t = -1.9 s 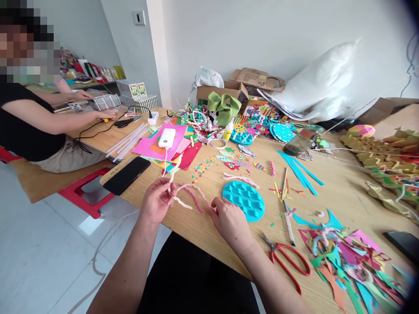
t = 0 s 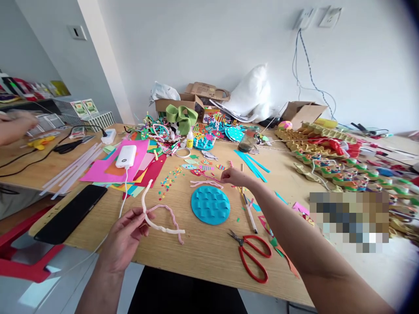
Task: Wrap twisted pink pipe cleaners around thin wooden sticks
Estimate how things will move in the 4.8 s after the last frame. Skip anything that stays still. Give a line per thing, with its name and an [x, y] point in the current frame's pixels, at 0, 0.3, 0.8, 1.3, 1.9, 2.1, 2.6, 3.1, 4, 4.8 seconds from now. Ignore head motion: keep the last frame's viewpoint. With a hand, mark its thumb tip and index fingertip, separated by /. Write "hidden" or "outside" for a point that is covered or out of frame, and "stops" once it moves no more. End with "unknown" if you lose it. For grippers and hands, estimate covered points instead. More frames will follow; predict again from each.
cream pipe cleaner: [149, 221] [155, 223] [172, 223] [176, 250] [176, 241] [179, 242] [184, 266] [183, 278] [190, 258] [201, 254]
twisted pink pipe cleaner: [206, 184] [206, 184] [206, 184] [206, 184] [206, 184] [206, 184] [206, 184] [206, 184] [201, 181] [218, 189]
left hand: [147, 216]/[146, 211] [152, 214]/[151, 211] [172, 226]/[172, 221] [156, 236]/[160, 232] [158, 231]/[162, 226] [159, 231]/[165, 229] [158, 234]/[163, 238] [175, 232]/[182, 239] [185, 220]/[195, 219] [189, 219]/[196, 215]
right hand: [221, 182]/[223, 184] [224, 181]/[224, 184] [195, 235]/[194, 243] [206, 259]/[209, 274] [210, 256]/[210, 267] [215, 254]/[215, 267] [216, 282]/[216, 298] [223, 205]/[219, 203] [205, 181]/[203, 182] [214, 183]/[214, 187]

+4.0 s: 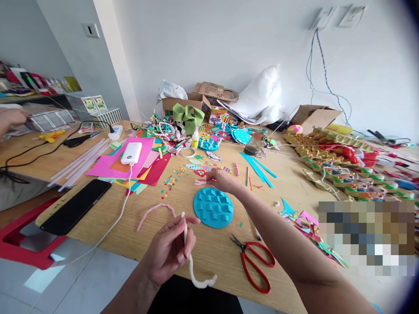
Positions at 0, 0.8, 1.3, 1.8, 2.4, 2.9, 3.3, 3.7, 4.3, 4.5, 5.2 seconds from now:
red-handled scissors: [254, 260] [254, 260] [254, 260] [254, 260] [254, 260] [254, 260] [254, 260] [255, 264] [258, 289] [245, 289] [235, 279]
cream pipe cleaner: [191, 262] [202, 258] [204, 265] [211, 278] [200, 247] [210, 248] [202, 233] [205, 230] [204, 211] [201, 212] [201, 220]
twisted pink pipe cleaner: [204, 182] [223, 191] [220, 303] outside [205, 257] [213, 253] [208, 239] [202, 226] [197, 204] [193, 205] [193, 211]
left hand: [187, 221]/[198, 222] [191, 220]/[199, 217] [199, 238]/[209, 228] [199, 244]/[205, 242] [184, 220]/[187, 214] [187, 219]/[193, 214] [216, 245]/[220, 245] [209, 230]/[211, 226] [207, 212]/[206, 208] [203, 214]/[202, 209] [204, 221]/[205, 218]
right hand: [209, 182]/[207, 183] [219, 185]/[218, 189] [208, 258]/[206, 261] [208, 257]/[205, 269] [209, 264]/[206, 277] [217, 258]/[214, 271] [218, 258]/[211, 270] [258, 266]/[246, 252] [260, 298]/[250, 279] [243, 294]/[234, 277] [223, 258]/[220, 266]

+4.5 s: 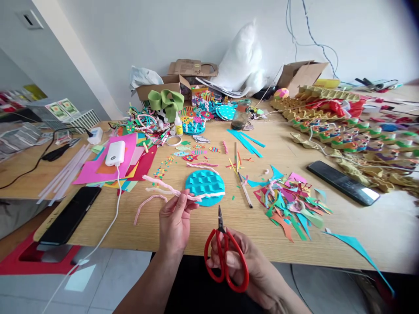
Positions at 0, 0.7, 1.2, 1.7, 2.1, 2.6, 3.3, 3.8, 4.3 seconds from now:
red-handled scissors: [225, 254] [212, 248] [216, 244] [227, 251] [238, 253] [274, 234] [247, 235] [251, 234] [255, 223]
cream pipe cleaner: [185, 195] [185, 203] [190, 205] [193, 202] [203, 203] [237, 178] [194, 203] [166, 198] [198, 215]
twisted pink pipe cleaner: [175, 191] [176, 196] [181, 199] [193, 198] [205, 200] [243, 174] [202, 203] [173, 202] [207, 217]
left hand: [187, 197]/[186, 193] [188, 203]/[190, 200] [192, 208]/[194, 205] [205, 209]/[208, 207] [216, 211]/[220, 209] [256, 189]/[260, 195] [203, 219]/[208, 217] [172, 215]/[177, 214] [201, 235]/[208, 242]
right hand: [227, 258]/[221, 245] [205, 232]/[206, 239] [207, 228]/[206, 232] [220, 229]/[220, 240] [230, 231]/[230, 243] [277, 216]/[267, 237] [243, 231]/[246, 226] [246, 231]/[247, 222] [209, 219]/[207, 218]

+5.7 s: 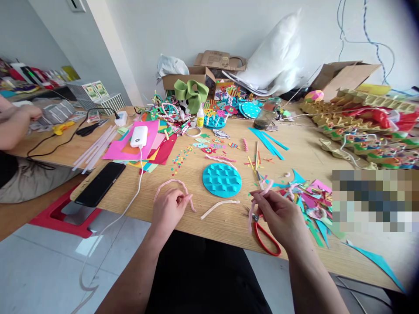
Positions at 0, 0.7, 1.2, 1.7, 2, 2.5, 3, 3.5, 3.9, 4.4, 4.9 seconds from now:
cream pipe cleaner: [219, 205] [210, 211] [207, 210] [230, 206] [232, 203] [252, 204] [237, 250] [228, 252] [218, 235] [207, 224] [204, 218]
twisted pink pipe cleaner: [175, 181] [177, 166] [168, 154] [200, 166] [220, 197] [221, 205] [215, 243] [205, 252] [214, 247] [214, 255] [218, 259]
twisted pink pipe cleaner: [258, 197] [257, 211] stops
left hand: [190, 195]/[183, 201] [174, 187]/[172, 191] [162, 188]/[161, 192] [180, 205]/[181, 207] [190, 219]/[196, 222] [193, 232]/[196, 238] [200, 239]/[209, 228] [207, 226]/[205, 227] [203, 223]/[201, 221] [200, 217]/[199, 216] [198, 206]/[201, 204]
right hand: [255, 195]/[251, 197] [221, 209]/[212, 211] [214, 208]/[213, 212] [216, 181]/[211, 184] [224, 173]/[215, 173] [252, 170]/[245, 175] [214, 222]/[212, 234] [204, 234]/[212, 246] [216, 221]/[214, 237] [206, 227]/[199, 235] [205, 220]/[196, 231]

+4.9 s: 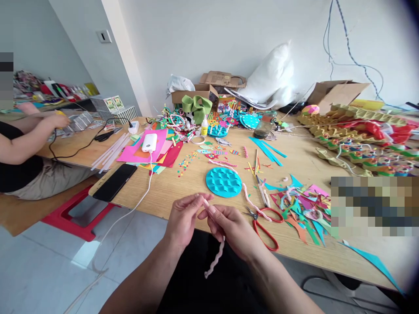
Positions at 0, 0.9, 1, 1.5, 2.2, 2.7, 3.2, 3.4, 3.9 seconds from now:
cream pipe cleaner: [208, 206] [202, 192] [203, 193] [202, 193] [195, 187] [220, 213] [221, 213] [221, 213] [223, 202]
twisted pink pipe cleaner: [219, 249] [209, 204] [209, 203] [209, 205] [208, 213] [225, 231] [225, 232] [225, 233] [220, 222]
left hand: [202, 196]/[205, 195] [189, 174]/[191, 172] [189, 174]/[193, 173] [201, 183]/[208, 181] [195, 184]/[201, 186] [220, 207]/[218, 222] [220, 204]/[221, 219] [221, 205]/[224, 222] [223, 211]/[230, 223]
right hand: [208, 207]/[200, 219] [211, 206]/[208, 216] [212, 204]/[209, 216] [211, 209]/[209, 221] [228, 225]/[227, 235] [221, 202]/[223, 207] [223, 201]/[224, 205] [223, 202]/[222, 207] [227, 175]/[231, 185]

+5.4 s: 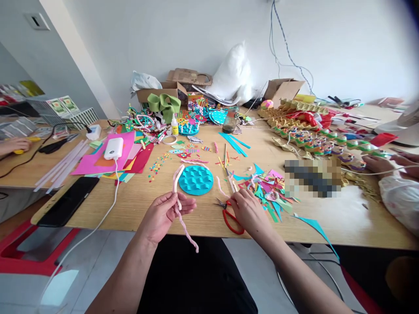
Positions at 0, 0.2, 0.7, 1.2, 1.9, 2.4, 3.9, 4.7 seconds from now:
red-handled scissors: [231, 215] [231, 215] [228, 211] [199, 242] [185, 236] [198, 233] [224, 223] [227, 218]
cream pipe cleaner: [176, 185] [176, 185] [175, 184] [186, 186] [191, 188] [198, 187] [211, 185] [187, 171]
twisted pink pipe cleaner: [179, 212] [180, 211] [179, 211] [185, 213] [187, 216] [194, 213] [207, 208] [185, 174]
left hand: [181, 195]/[187, 198] [180, 193]/[185, 197] [180, 191]/[186, 194] [188, 195]/[194, 200] [194, 199]/[201, 205] [200, 199]/[207, 204] [212, 196]/[216, 204] [189, 183]/[194, 187]
right hand: [232, 196]/[233, 202] [231, 200]/[233, 196] [241, 211]/[238, 215] [210, 242]/[225, 232] [202, 239]/[220, 229] [210, 231]/[226, 226] [220, 227]/[237, 223] [227, 221]/[231, 219]

